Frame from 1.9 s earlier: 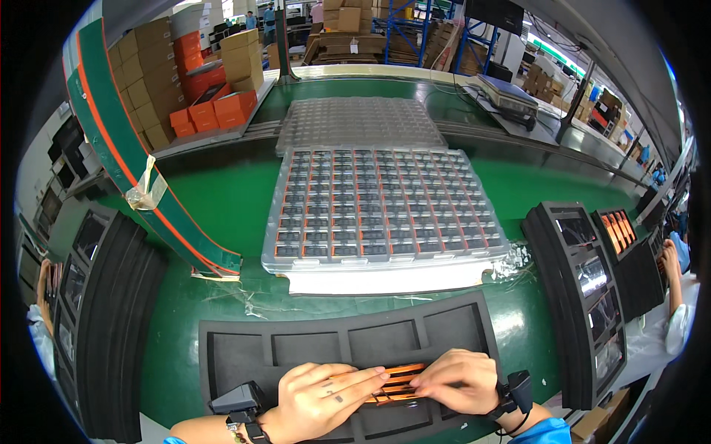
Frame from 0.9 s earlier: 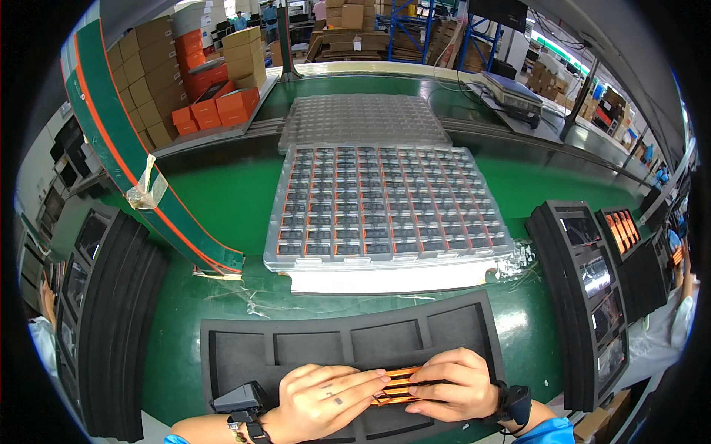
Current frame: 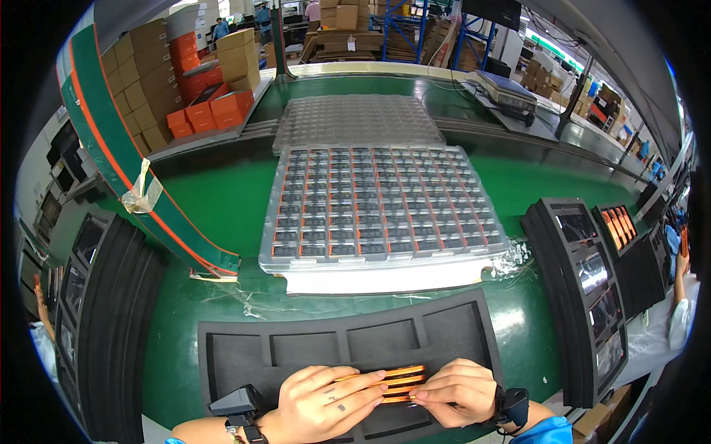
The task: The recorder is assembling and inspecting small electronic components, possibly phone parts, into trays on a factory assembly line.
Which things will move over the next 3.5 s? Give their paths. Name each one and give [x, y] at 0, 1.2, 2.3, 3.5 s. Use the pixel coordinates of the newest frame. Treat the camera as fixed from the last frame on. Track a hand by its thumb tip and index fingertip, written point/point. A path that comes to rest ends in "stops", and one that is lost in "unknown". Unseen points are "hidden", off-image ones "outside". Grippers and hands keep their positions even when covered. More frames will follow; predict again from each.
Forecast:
stack of orange phones: [381, 385] [340, 350] [350, 388] [462, 366]
black foam tray: [349, 372] [349, 372] [349, 372] [452, 358]
left hand: [373, 401]/[381, 391] [355, 351]/[340, 333] [279, 403]/[274, 387] [205, 379]/[217, 348]
right hand: [414, 398]/[420, 395] [414, 377]/[408, 331] [427, 380]/[432, 351] [561, 391]/[553, 372]

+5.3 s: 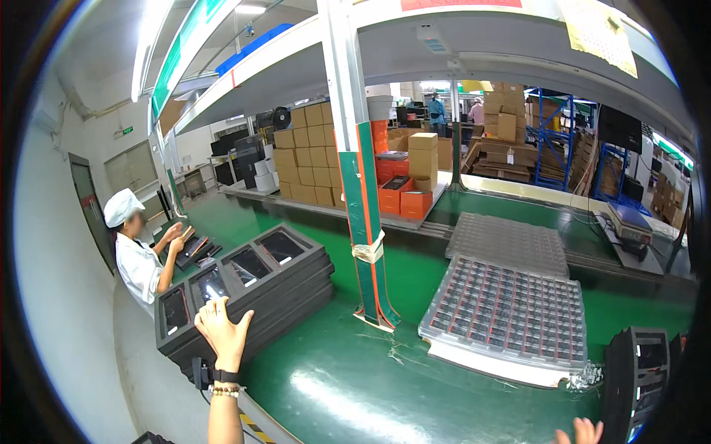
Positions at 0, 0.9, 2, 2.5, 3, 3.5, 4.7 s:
black foam tray: [228, 277] [498, 411] [616, 402] stops
stack of orange phones: [228, 275] [495, 413] [550, 409] [550, 409] [550, 409] [550, 409] [520, 398]
left hand: [247, 317]/[224, 299] outside/[373, 438] [375, 377]/[379, 370] [392, 400]/[398, 376] [421, 394]/[417, 372] [424, 392]/[420, 404] [470, 404]/[463, 423]
right hand: [558, 443]/[561, 436] [528, 404]/[541, 384] [561, 378]/[554, 374] stops

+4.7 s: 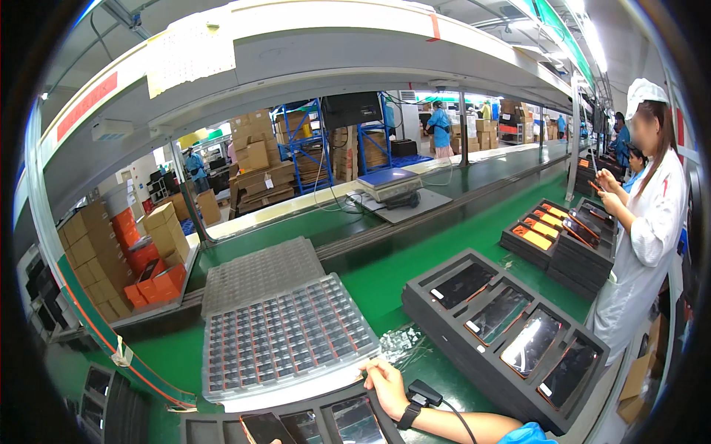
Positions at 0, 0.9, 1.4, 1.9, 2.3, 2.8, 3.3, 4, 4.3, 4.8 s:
stack of orange phones: [272, 431] [292, 434] [301, 438] [337, 429] [340, 435] [330, 438] [352, 430] [369, 426] [338, 420] hidden
left hand: [275, 442]/outside [294, 438]/outside [304, 437]/[313, 443] [335, 424]/[348, 431] [339, 437]/[349, 440] [336, 440]/outside [350, 426]/[361, 436] [369, 418]/[378, 420] [332, 433]/[338, 438] outside

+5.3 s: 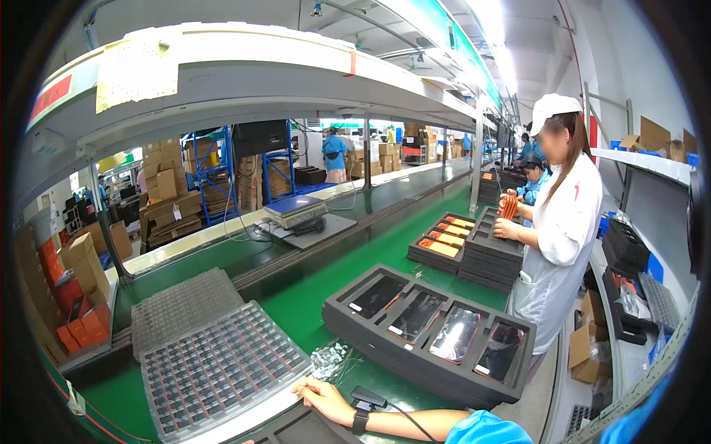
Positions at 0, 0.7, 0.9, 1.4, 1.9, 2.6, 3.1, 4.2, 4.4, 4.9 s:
small orange SIM card trays: hidden hidden hidden hidden [221, 351] [215, 351] [216, 353] [214, 344] [215, 347] [208, 335]
right hand: [299, 391]/[293, 392] [302, 391]/[295, 392] [303, 391]/[297, 393] [309, 381]/[305, 384] [221, 352]/[217, 348] [216, 352]/[214, 349] [217, 355]/[214, 351] [214, 348]/[214, 344] [215, 350]/[215, 346] [208, 336]/[209, 333]

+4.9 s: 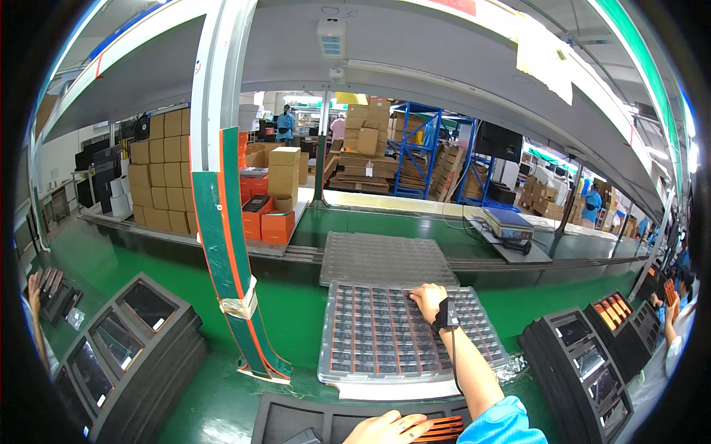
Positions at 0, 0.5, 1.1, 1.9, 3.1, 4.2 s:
small orange SIM card trays: [412, 295] [417, 298] hidden hidden hidden outside
left hand: outside/[430, 424] outside/[435, 423] outside/[427, 422] outside/[424, 427] outside/[416, 443] outside/[428, 441]

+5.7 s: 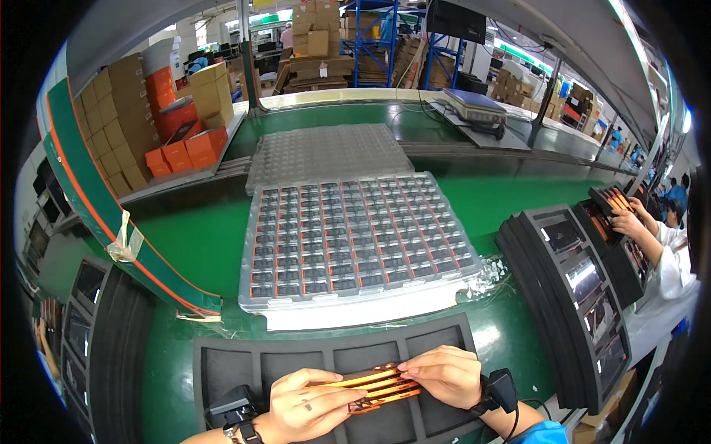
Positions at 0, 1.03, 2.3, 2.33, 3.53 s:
left hand: [354, 403]/[357, 394] [352, 403]/[367, 392] [354, 405]/[361, 395] [353, 405]/[361, 395] [358, 411]/[372, 401]
right hand: [409, 378]/[410, 369] [389, 404]/[391, 385] [410, 387]/[411, 379] [411, 388]/[412, 380] [401, 413]/[408, 409]

